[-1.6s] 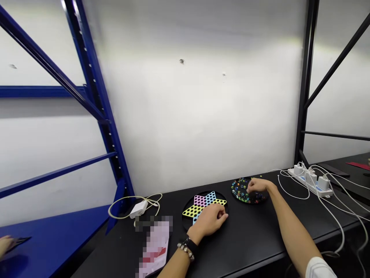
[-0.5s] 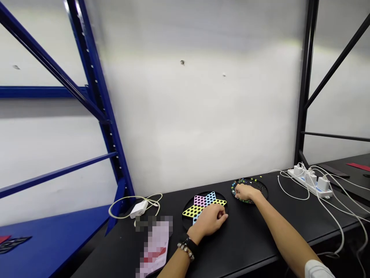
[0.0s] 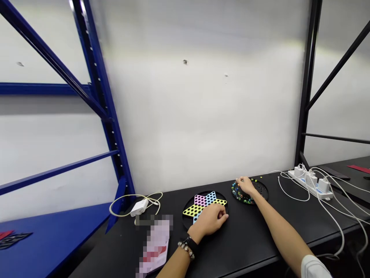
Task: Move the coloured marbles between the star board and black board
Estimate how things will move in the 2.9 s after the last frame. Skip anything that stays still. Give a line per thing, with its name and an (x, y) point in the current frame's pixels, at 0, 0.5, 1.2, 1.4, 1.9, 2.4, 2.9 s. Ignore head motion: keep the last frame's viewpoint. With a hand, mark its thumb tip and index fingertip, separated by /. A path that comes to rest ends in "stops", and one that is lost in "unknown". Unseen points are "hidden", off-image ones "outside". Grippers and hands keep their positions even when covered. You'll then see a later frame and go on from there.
handful of pale blue marbles: hidden hidden (239, 187) (235, 187) (232, 194) (228, 203) (223, 213)
left hand: (227, 216)/(224, 219) (227, 216)/(224, 220) (225, 212)/(224, 215) (222, 200)/(219, 208) (216, 196)/(215, 206) (215, 197)/(213, 209) (216, 198)/(213, 210)
right hand: (236, 179)/(238, 185) (232, 191)/(234, 191) (237, 173)/(240, 180) (233, 176)/(232, 183) (211, 207)/(214, 211) (214, 212)/(214, 211) (248, 192)/(245, 192)

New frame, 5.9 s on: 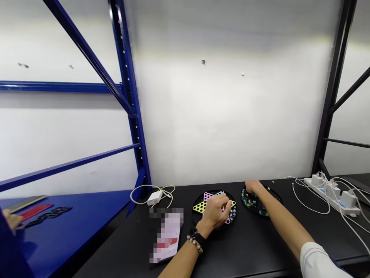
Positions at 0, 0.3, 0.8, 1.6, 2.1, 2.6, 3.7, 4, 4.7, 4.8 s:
handful of red marbles: hidden hidden (250, 182) hidden hidden hidden (231, 195) stops
right hand: (249, 191)/(247, 189) (247, 184)/(249, 186) (246, 173)/(247, 177) (221, 202)/(222, 198) (254, 206)/(251, 205) (228, 194)/(226, 195) (271, 190)/(266, 187) (268, 192)/(263, 188) (259, 189)/(257, 189) (257, 190)/(255, 189)

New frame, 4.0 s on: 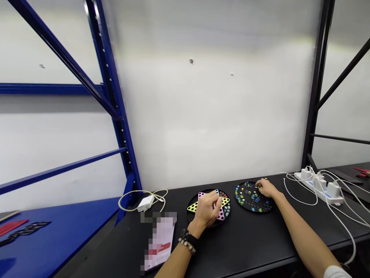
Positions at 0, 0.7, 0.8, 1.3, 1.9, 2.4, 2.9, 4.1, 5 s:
handful of yellow marbles: hidden hidden hidden hidden (257, 183) hidden hidden hidden (246, 184)
right hand: (262, 189)/(256, 185) (253, 186)/(251, 186) (251, 187)/(249, 187) (249, 192)/(246, 191) (257, 174)/(251, 178) (245, 186)/(247, 185) (243, 185)/(244, 185) unknown

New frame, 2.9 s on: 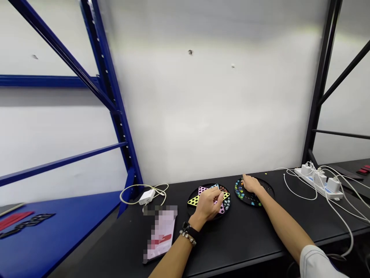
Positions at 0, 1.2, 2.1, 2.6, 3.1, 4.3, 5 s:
left hand: (222, 192)/(217, 204) (222, 192)/(217, 204) (223, 193)/(218, 204) (223, 193)/(219, 204) (223, 192)/(219, 204) (206, 182)/(206, 192) (208, 188)/(204, 199)

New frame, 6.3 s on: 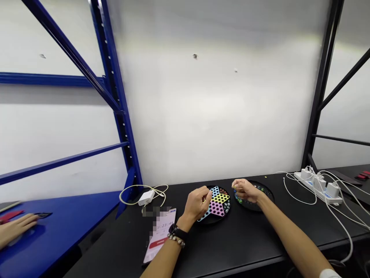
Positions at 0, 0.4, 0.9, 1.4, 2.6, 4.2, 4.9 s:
handful of yellow marbles: (238, 189) (231, 197) (222, 208) (211, 220) stops
right hand: (234, 187)/(234, 188) (203, 219)/(206, 219) (201, 227)/(198, 217) (253, 192)/(252, 195) (263, 180)/(260, 181) (234, 196)/(231, 192) (235, 187)/(236, 191)

